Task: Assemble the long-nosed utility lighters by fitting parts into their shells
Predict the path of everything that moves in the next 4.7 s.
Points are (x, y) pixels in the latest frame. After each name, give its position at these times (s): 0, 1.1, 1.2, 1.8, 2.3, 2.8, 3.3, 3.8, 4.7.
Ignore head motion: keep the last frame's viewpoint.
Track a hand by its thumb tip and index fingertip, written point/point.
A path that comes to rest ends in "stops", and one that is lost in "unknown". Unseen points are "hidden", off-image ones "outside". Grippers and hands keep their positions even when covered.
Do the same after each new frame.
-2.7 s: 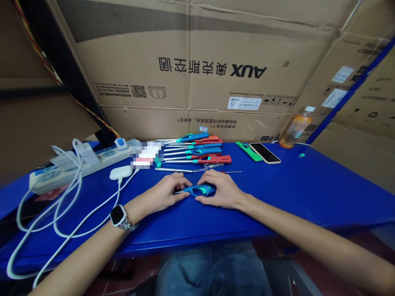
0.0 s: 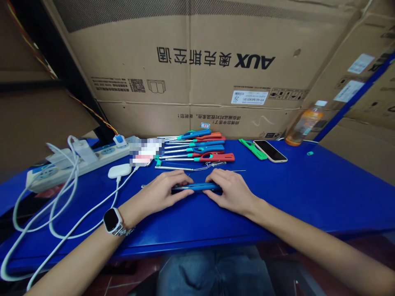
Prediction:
right hand: (207, 189)/(208, 186) (205, 191)/(210, 191) (205, 191)/(210, 191) (198, 191)/(200, 187) (197, 194)/(200, 190) (198, 193)/(199, 189) (199, 193)/(201, 188) (200, 194)/(200, 189) (197, 191)/(196, 188)

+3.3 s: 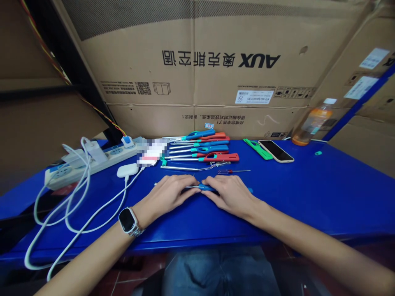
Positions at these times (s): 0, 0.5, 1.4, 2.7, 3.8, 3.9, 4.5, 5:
blue lighter shell half: (206, 187) (206, 188) hidden (209, 189) (209, 188) (210, 189) (212, 190) (216, 192)
right hand: (203, 192)/(205, 188) (204, 193)/(204, 188) (201, 190)/(200, 187) (205, 191)/(203, 187) (206, 193)/(202, 188) (205, 194)/(201, 188) (202, 194)/(201, 192) (213, 198)/(223, 193)

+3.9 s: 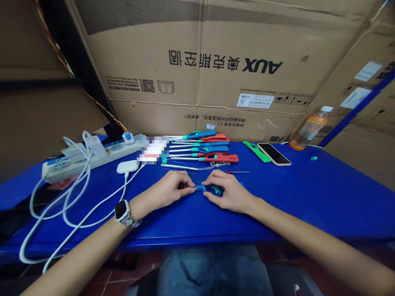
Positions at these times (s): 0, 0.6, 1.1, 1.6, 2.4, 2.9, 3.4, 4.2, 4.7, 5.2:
blue lighter shell half: (210, 188) (212, 189) (216, 192) (212, 187) (207, 186) (209, 184) (209, 187) (215, 180) (215, 187) (215, 188)
left hand: (196, 190)/(195, 192) (202, 190)/(199, 192) (198, 190)/(197, 190) (197, 187)/(200, 185) (201, 188)/(202, 187) (201, 190)/(202, 184) (195, 190)/(195, 189) (198, 189)/(202, 189) (193, 189)/(198, 190) (195, 189)/(196, 194)
right hand: (205, 193)/(202, 188) (202, 193)/(201, 192) (213, 197)/(222, 193) (210, 192)/(213, 186) (207, 190)/(207, 189) (208, 187)/(206, 182) (202, 192)/(203, 189) (208, 182)/(204, 177) (209, 189)/(205, 186) (208, 189)/(203, 186)

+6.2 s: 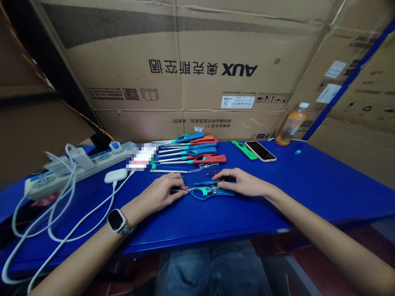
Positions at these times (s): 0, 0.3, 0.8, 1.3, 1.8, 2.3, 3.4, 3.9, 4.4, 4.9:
blue long-nosed utility lighter: (205, 192) (206, 193) (207, 192) (207, 192) (210, 194) (210, 191) (198, 192) stops
blue lighter shell half: (217, 183) (213, 179) (214, 172) (215, 175) (216, 192) (216, 187) (205, 192) stops
left hand: (187, 191)/(186, 193) (191, 195)/(196, 188) (200, 192)/(201, 194) (201, 198)/(202, 194) (202, 200)/(202, 195) (200, 202)/(208, 198) (181, 194)/(188, 190) (185, 195)/(187, 189) (186, 194)/(185, 195) (193, 192)/(191, 195)
right hand: (217, 186)/(212, 182) (217, 179)/(213, 179) (217, 176)/(209, 167) (212, 183)/(211, 172) (215, 196)/(211, 191) (212, 197)/(208, 181) (206, 202)/(205, 189) (205, 201)/(202, 191) (200, 202)/(201, 193) (200, 201)/(205, 194)

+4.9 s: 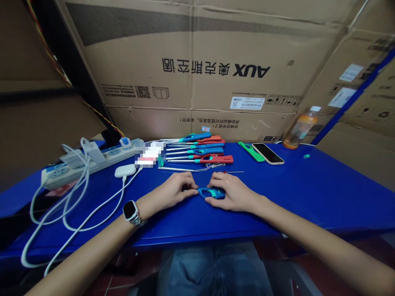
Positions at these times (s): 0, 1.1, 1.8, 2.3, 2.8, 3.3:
blue long-nosed utility lighter: (207, 193) (205, 182) (199, 186) (224, 188) (221, 191) (205, 196)
blue lighter shell half: (213, 193) (213, 189) (207, 196) (233, 198) (231, 203) (216, 210)
small teal nozzle collar: (161, 163) hidden hidden (184, 146) (187, 149) hidden
left hand: (200, 191)/(198, 194) (188, 165)/(190, 159) (165, 161)/(162, 162) (191, 140)/(190, 147) (188, 143)/(191, 147) (178, 138)/(180, 151)
right hand: (207, 200)/(211, 193) (194, 171)/(196, 178) (188, 166)/(188, 176) (214, 169)/(206, 173) (209, 174)/(203, 180) (193, 174)/(191, 181)

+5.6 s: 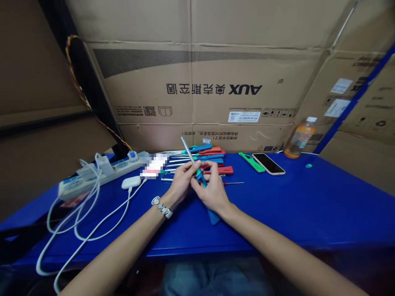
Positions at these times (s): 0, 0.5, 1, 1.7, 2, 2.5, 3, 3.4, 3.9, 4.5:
blue long-nosed utility lighter: (201, 178) (196, 178) (198, 180) (205, 191) (201, 197) (204, 198) (194, 201) stops
blue lighter shell half: (206, 189) (199, 185) (201, 186) (212, 192) (208, 198) (212, 198) (204, 199) stops
small teal nozzle collar: (199, 173) (194, 168) (195, 167) hidden hidden hidden (181, 205) (181, 205) (181, 205) hidden
metal nozzle tube with wires and fuel tank: (193, 182) (193, 182) (193, 182) (193, 182) (193, 182) (193, 182) (194, 182) (193, 182) (201, 181) (202, 181)
left hand: (202, 162)/(204, 167) (194, 156)/(197, 161) (197, 157)/(201, 163) (206, 197)/(204, 190) (211, 203)/(208, 195) (210, 197)/(207, 194) (185, 173)/(182, 180) (187, 177)/(185, 181) (203, 184)/(202, 186) (201, 185)/(201, 187)
right hand: (192, 179)/(201, 166) (188, 187)/(192, 188) (189, 186)/(191, 181) (212, 191)/(215, 193) (214, 188)/(215, 192) (215, 184)/(218, 183) (198, 162)/(201, 164) (201, 165)/(203, 168) (218, 158)/(220, 162) (214, 162)/(216, 165)

